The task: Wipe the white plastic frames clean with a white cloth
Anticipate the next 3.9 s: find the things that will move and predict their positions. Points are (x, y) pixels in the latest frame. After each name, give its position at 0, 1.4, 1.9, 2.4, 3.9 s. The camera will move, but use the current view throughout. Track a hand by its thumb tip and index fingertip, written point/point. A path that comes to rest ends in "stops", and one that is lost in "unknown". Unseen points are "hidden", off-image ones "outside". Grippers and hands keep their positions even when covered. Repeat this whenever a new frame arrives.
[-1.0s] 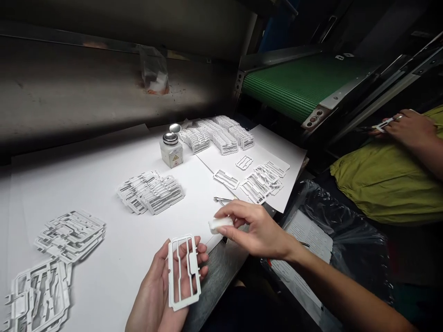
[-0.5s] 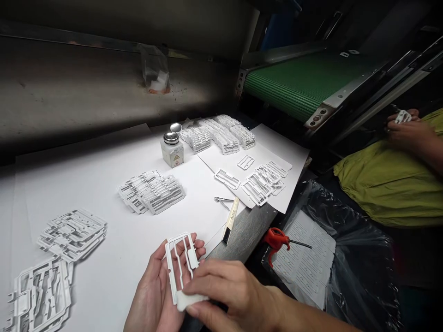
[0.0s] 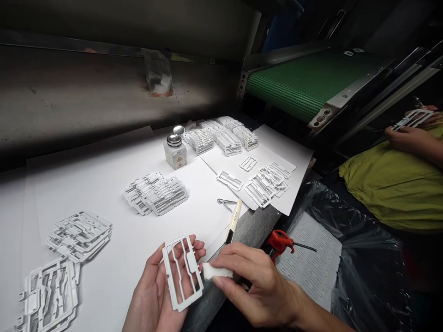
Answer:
small white cloth: (216, 271) (277, 213) (234, 297) (235, 295) (226, 298)
white plastic frame stack: (183, 272) hidden hidden (177, 289) (164, 279)
white plastic frame: (257, 194) (263, 193) (202, 262) (186, 278) (196, 255)
right hand: (223, 282)/(211, 266) (270, 198)/(273, 207) (219, 270)/(221, 281) (221, 262)/(222, 284) (213, 267)/(221, 286)

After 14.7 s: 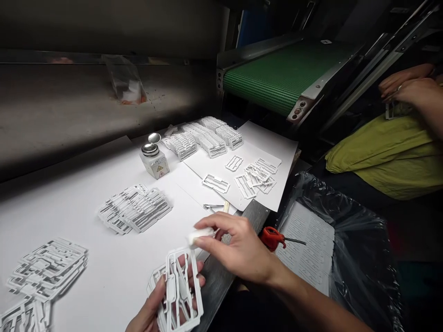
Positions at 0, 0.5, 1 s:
small white cloth: (201, 236) (199, 272) (218, 311)
white plastic frame: (183, 273) (177, 279) (177, 280)
right hand: (195, 244)/(192, 231) (203, 283)/(197, 271) (215, 310)/(215, 312)

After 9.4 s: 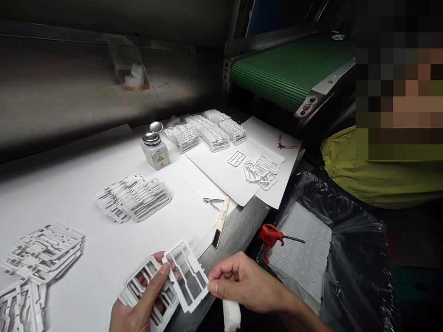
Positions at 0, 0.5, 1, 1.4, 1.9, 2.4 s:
small white cloth: (232, 315) (234, 316) (233, 313) (226, 313) (216, 326) outside
white plastic frame stack: (148, 295) (147, 293) (145, 287) (144, 281) (152, 294) (152, 294)
white plastic frame: (186, 275) (188, 278) (188, 275) (187, 264) (160, 282) (162, 278)
left hand: (166, 263)/(161, 253) (171, 272)/(161, 257) unknown
right hand: (208, 288)/(211, 298) (207, 291)/(209, 294) (209, 287)/(212, 290) (209, 285)/(208, 292) (194, 299)/(194, 305) (187, 299)/(187, 311)

